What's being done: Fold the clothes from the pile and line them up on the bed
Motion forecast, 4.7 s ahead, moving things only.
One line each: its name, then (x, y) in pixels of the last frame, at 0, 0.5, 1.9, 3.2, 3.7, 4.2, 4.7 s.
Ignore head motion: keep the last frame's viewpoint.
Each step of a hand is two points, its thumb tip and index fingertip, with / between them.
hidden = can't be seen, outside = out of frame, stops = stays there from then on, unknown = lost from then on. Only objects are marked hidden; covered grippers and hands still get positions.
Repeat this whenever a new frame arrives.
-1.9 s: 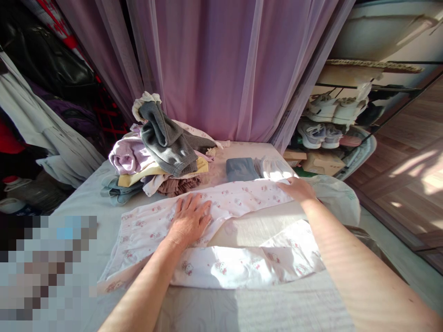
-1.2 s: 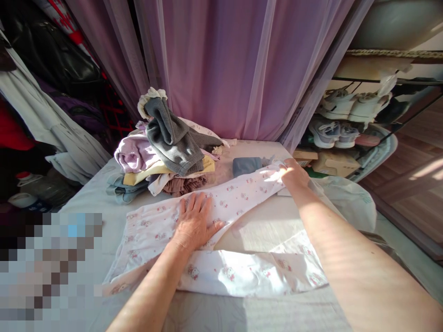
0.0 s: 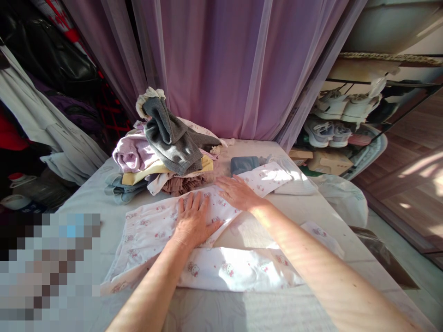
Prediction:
white patterned pants: (219, 209) (220, 206) (221, 206) (222, 206) (223, 204) (211, 234) (214, 209)
left hand: (218, 219)/(207, 197) (218, 219)/(207, 197) (217, 219)/(207, 197) (217, 218)/(208, 197) (208, 218)/(207, 205) (141, 286)/(145, 275) (142, 218)/(142, 217)
right hand: (218, 192)/(214, 184) (275, 167)/(278, 165) (271, 166)/(269, 169) (265, 173)/(263, 169) (315, 231)/(307, 224) (324, 243)/(333, 249) (309, 160)/(309, 155)

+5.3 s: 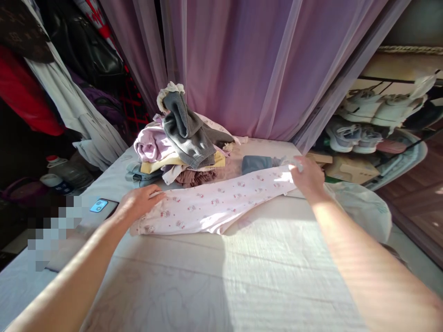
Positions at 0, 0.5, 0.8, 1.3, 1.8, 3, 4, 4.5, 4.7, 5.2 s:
white patterned pants: (216, 203) (216, 203) (219, 204) (219, 204) (222, 202) (231, 197) (233, 198) (223, 201) stops
right hand: (291, 166)/(291, 160) (221, 230)/(216, 230) (221, 230)/(217, 233) (222, 234)/(220, 238) (221, 235)/(218, 238) (220, 236)/(218, 240) (245, 223)/(238, 215) (219, 238)/(213, 231) (217, 236)/(214, 233) (224, 233)/(219, 234)

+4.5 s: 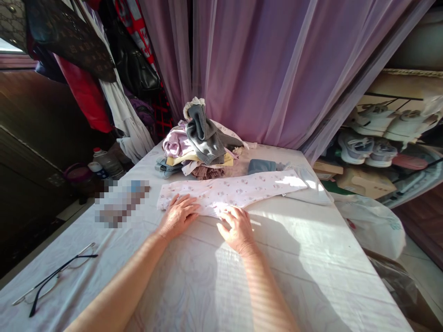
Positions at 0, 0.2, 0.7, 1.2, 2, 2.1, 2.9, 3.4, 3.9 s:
left hand: (196, 213)/(200, 208) (180, 211)/(184, 202) (165, 205)/(170, 202) (162, 202)/(161, 200) (163, 196)/(163, 197) (164, 197)/(162, 194) (162, 201)/(165, 195) (198, 227)/(205, 217) (195, 225)/(204, 219)
right hand: (222, 220)/(218, 215) (221, 220)/(219, 217) (226, 217)/(222, 218) (224, 221)/(221, 217) (225, 219)/(222, 222) (226, 223)/(223, 227) (223, 222)/(223, 225) stops

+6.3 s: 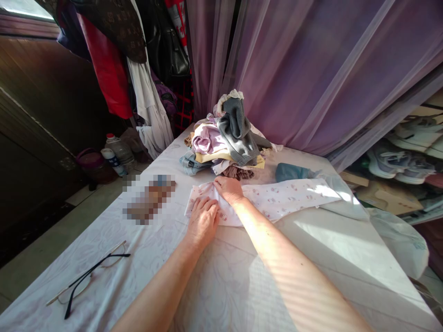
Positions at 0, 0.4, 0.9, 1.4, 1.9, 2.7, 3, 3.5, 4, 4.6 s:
white patterned pants: (259, 200) (264, 200) (251, 206) (249, 206) (258, 196) (261, 199) stops
left hand: (215, 213)/(221, 211) (221, 217)/(221, 208) (223, 217)/(225, 210) (222, 217)/(222, 214) (221, 217)/(221, 206) (220, 192)/(223, 187) (225, 198)/(222, 185) (236, 210)/(239, 201) (238, 225)/(240, 222) (240, 228)/(247, 219)
right hand: (214, 182)/(214, 185) (229, 193)/(221, 193) (241, 185)/(236, 181) (238, 182)/(237, 181) (240, 208)/(235, 206) (247, 225)/(241, 226) (248, 232)/(240, 225) (267, 234)/(259, 228) (259, 232)/(254, 226) (258, 233)/(254, 233)

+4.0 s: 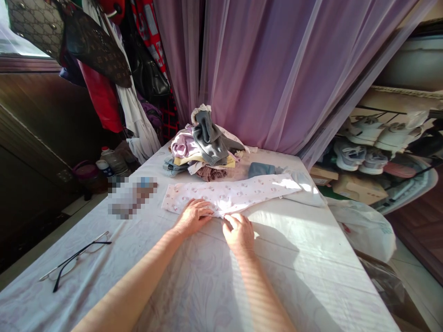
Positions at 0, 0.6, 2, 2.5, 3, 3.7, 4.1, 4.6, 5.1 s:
white patterned pants: (228, 196) (229, 195) (231, 200) (246, 229) (240, 225) (239, 237) (235, 235) (231, 237) (229, 236)
left hand: (210, 217)/(213, 215) (210, 218)/(217, 211) (215, 219)/(216, 221) (205, 225)/(204, 227) (179, 200)/(174, 198) (186, 214)/(189, 204) (210, 220)/(214, 217) (215, 212)/(216, 209) (215, 208)/(213, 210)
right hand: (227, 222)/(223, 217) (227, 223)/(224, 223) (285, 190)/(286, 189) unknown

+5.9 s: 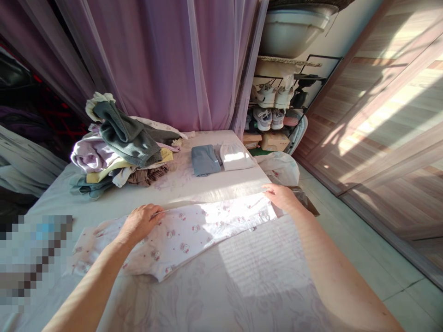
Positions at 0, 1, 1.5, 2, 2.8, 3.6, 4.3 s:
white patterned pants: (186, 232) (180, 235) (183, 222) (184, 277) (191, 266) (188, 204) (187, 201)
left hand: (162, 214)/(162, 217) (116, 226)/(111, 226) (48, 244)/(64, 230) outside/(15, 277) (112, 250)/(106, 249) (107, 196)/(102, 198) (179, 225)/(177, 224)
right hand: (263, 194)/(259, 192) (274, 193)/(269, 191) (313, 182)/(307, 176) (334, 200)/(321, 190) (289, 218)/(283, 213) (272, 175)/(268, 172) (238, 197)/(232, 196)

